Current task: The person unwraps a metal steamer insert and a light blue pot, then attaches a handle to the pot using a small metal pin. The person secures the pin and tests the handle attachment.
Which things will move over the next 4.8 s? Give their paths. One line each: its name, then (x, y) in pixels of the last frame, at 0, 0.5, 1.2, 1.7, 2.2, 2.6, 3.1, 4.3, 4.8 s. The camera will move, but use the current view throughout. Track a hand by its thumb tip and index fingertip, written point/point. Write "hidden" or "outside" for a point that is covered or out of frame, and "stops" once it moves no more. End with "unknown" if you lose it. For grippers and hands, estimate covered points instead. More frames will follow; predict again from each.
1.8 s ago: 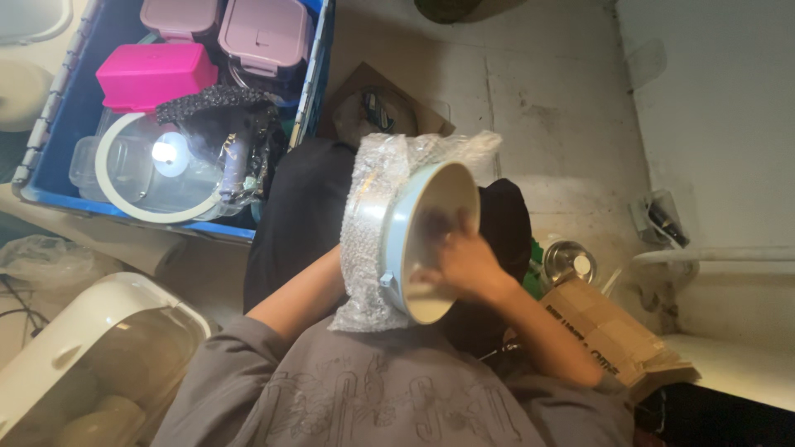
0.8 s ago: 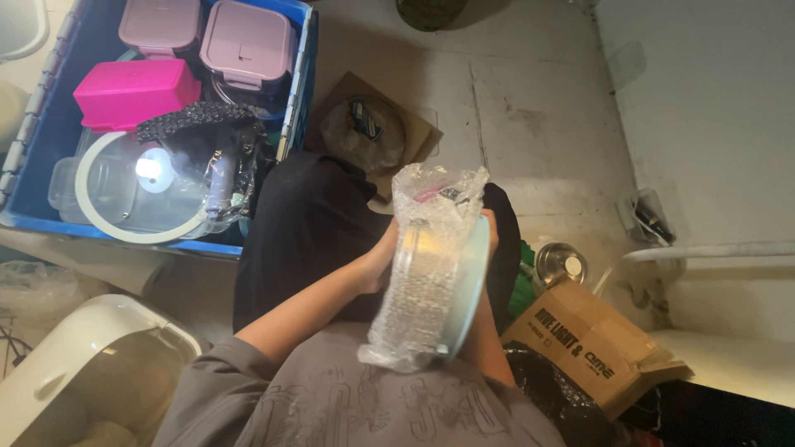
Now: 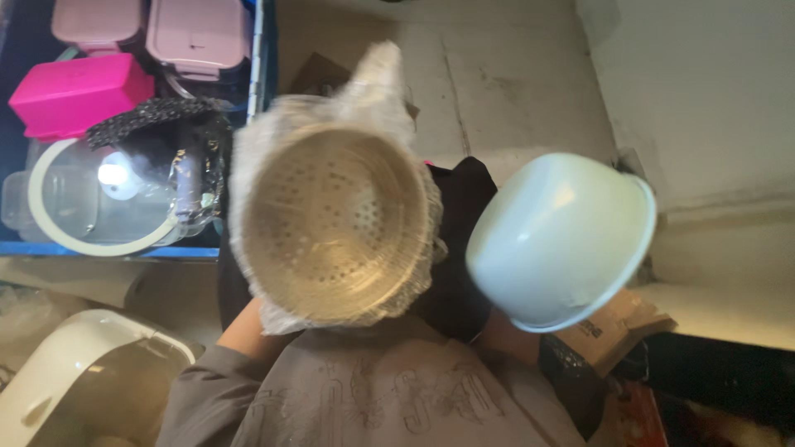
light blue pot with cream interior: (562, 242) (596, 222) (514, 224) (452, 297) stops
metal steamer insert: (335, 223) (327, 264) (219, 258) (323, 191) (356, 162) (404, 142) (447, 127) (343, 5) (382, 35)
clear bubble wrap bag: (338, 199) (329, 232) (203, 219) (317, 155) (341, 120) (398, 104) (443, 100) (498, 103) (617, 190)
left hand: (306, 175)/(378, 174) (284, 217)/(350, 221) (250, 165)/(323, 158) (274, 133)/(344, 135) (310, 100)/(371, 106) (259, 67)/(304, 46) (389, 121)/(375, 83) (309, 84)/(303, 67) (331, 106)/(339, 91)
right hand: (496, 212)/(498, 212) (521, 179)/(522, 179) (564, 174)/(555, 177) (462, 238)/(466, 229) (429, 151)/(450, 111) (471, 119)/(474, 114) (519, 118)/(536, 96) (593, 144)/(598, 144) (560, 172)/(596, 152)

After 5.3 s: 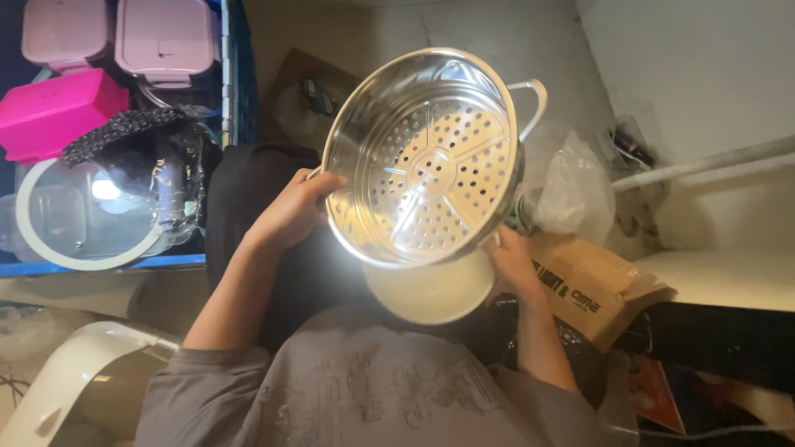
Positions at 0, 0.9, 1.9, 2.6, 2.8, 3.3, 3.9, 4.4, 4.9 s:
light blue pot with cream interior: (430, 279) (466, 225) hidden hidden hidden (463, 180) (459, 179) (424, 97) (309, 70)
metal steamer insert: (422, 159) (467, 192) (460, 203) (467, 214) (467, 215) (476, 125) (470, 124) outside outside
left hand: (340, 180)/(357, 181) (392, 180)/(394, 180) (391, 193)/(391, 197) (404, 222)/(411, 201) (406, 263)/(408, 202) (432, 157)/(411, 91) (396, 115)/(426, 115) outside (261, 43)/(269, 3)
right hand: (482, 234)/(480, 222) (493, 207)/(507, 180) (490, 209)/(498, 187) (497, 233)/(500, 213) (491, 231)/(493, 212) (516, 141)/(518, 125) (526, 147)/(513, 125) (541, 79)/(518, 39) (372, 63)/(432, 13)

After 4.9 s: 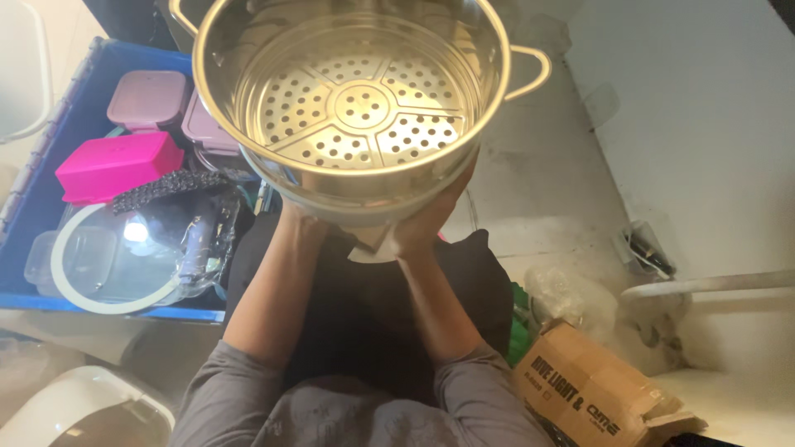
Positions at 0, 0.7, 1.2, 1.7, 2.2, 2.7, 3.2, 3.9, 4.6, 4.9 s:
light blue pot with cream interior: (360, 201) (356, 186) (412, 187) (442, 186) (426, 185) (343, 200) hidden hidden (352, 205) (354, 207)
metal steamer insert: (354, 87) (359, 81) (459, 109) (517, 142) (495, 152) (377, 170) (284, 240) (334, 214) outside (85, 97)
left hand: (317, 147)/(330, 113) (289, 137)/(305, 105) (319, 144)/(389, 128) (434, 237)/(397, 129) (392, 187)/(387, 112) (296, 189)/(293, 126) (163, 344)/(185, 207) (299, 331)/(322, 308) (13, 169)/(13, 171) (134, 122)/(132, 115)
right hand: (411, 176)/(470, 138) (386, 224)/(433, 175) (478, 167)/(526, 150) (551, 163)/(549, 130) (530, 180)/(508, 144) (424, 183)/(400, 154) (378, 200)/(350, 177) (405, 193)/(367, 177) (433, 178)/(390, 166) (432, 179)/(386, 163)

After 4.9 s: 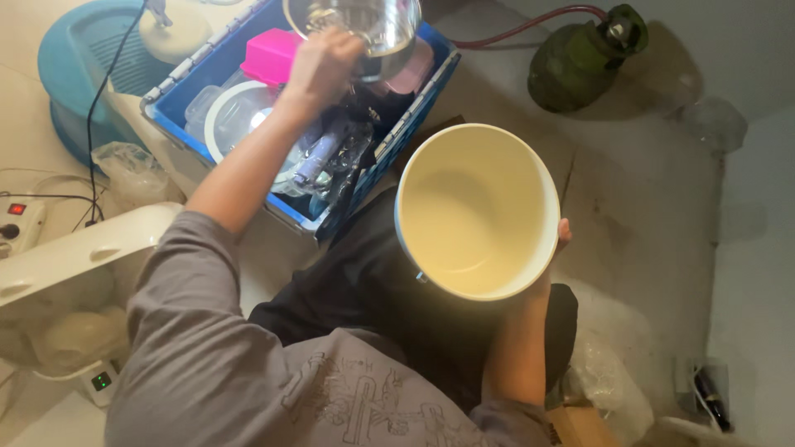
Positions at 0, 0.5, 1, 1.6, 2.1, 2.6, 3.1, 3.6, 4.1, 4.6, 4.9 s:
light blue pot with cream interior: (477, 212) (484, 222) (474, 218) (475, 209) (478, 209) (560, 248) (607, 318) (514, 319) (491, 313) (475, 307) (470, 302)
metal steamer insert: (355, 27) (360, 42) (391, 63) stops
blue pot handle in plastic sleeve: (318, 156) (318, 156) (318, 156) (305, 156) (217, 180) (403, 331) (430, 382) (421, 366) stops
small pale green cap with metal pin: hidden hidden hidden (305, 177) (230, 233) hidden hidden hidden hidden hidden hidden
left hand: (350, 61)/(353, 55) (361, 70)/(367, 63) (323, 158)/(293, 134) (290, 142)/(281, 155) (218, 216)/(240, 190) (361, 361)/(382, 324) (405, 389)/(436, 363) (288, 186)/(282, 181) (312, 131)/(295, 120) (345, 190)/(345, 167) (445, 281)/(449, 246)
right hand: (567, 224)/(525, 189) (566, 221)/(530, 193) (561, 217)/(521, 188) (560, 217)/(518, 186) (564, 227)/(519, 190) (616, 322)/(597, 260) (659, 420)/(654, 354) (572, 366)/(552, 319) (543, 334)/(519, 305) (543, 334)/(519, 310) (542, 343)/(526, 333)

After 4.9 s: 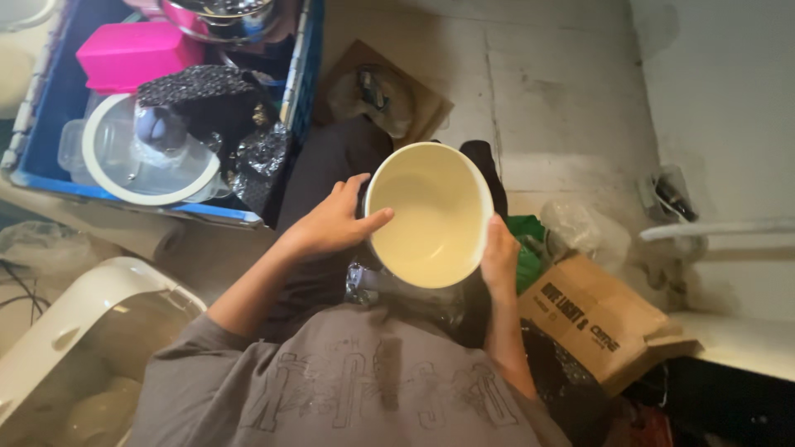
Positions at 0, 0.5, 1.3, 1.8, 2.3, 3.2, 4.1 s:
light blue pot with cream interior: (429, 215) (430, 186) (411, 246) (402, 267) stops
blue pot handle in plastic sleeve: (400, 291) (403, 286) (529, 179) (453, 84) (441, 75) (449, 111) (432, 111)
small pale green cap with metal pin: hidden hidden (542, 149) (450, 36) (456, 71) (463, 114) hidden
left hand: (378, 210)/(369, 175) (381, 165)/(395, 132) (376, 214)/(388, 177) (440, 91)/(449, 60) (452, 81)/(443, 64) (466, 84)/(461, 84) (440, 73)/(435, 73)
right hand: (495, 221)/(480, 219) (424, 315)/(432, 271) (536, 200)/(516, 184) (503, 80)/(449, 102) (495, 76)/(478, 63) (488, 76)/(475, 93) (443, 88)/(452, 80)

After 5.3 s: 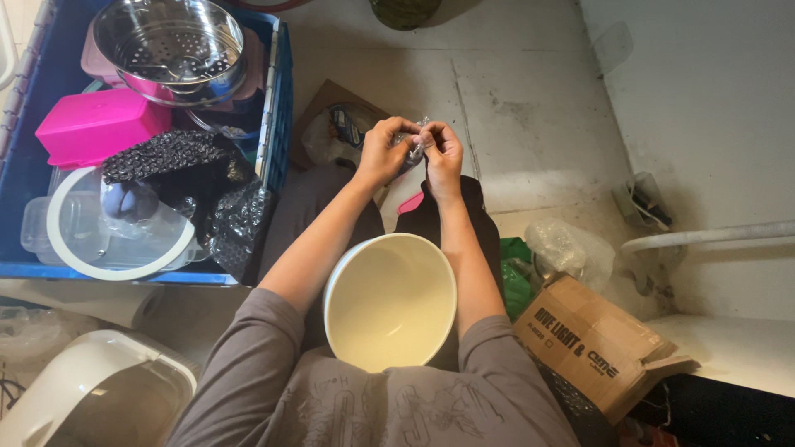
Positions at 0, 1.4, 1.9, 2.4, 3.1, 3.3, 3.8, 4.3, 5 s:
blue pot handle in plastic sleeve: (412, 149) (435, 148) (393, 93) (387, 92) (386, 89) (381, 84) (385, 96) (406, 81) (400, 102)
left hand: (418, 137)/(416, 128) (422, 142)/(415, 108) (405, 116)/(390, 98) (404, 101)/(385, 78) (387, 102)/(382, 75) (383, 104)/(375, 73) (384, 100)/(398, 83) (361, 90)/(334, 56) (339, 86)/(354, 51)
right hand: (424, 131)/(425, 132) (471, 126)/(460, 120) (432, 99)/(421, 97) (345, 123)/(343, 125) (403, 64)/(397, 54) (457, 55)/(450, 45) (417, 109)/(422, 76) (455, 78)/(447, 80) (447, 90)/(434, 97)

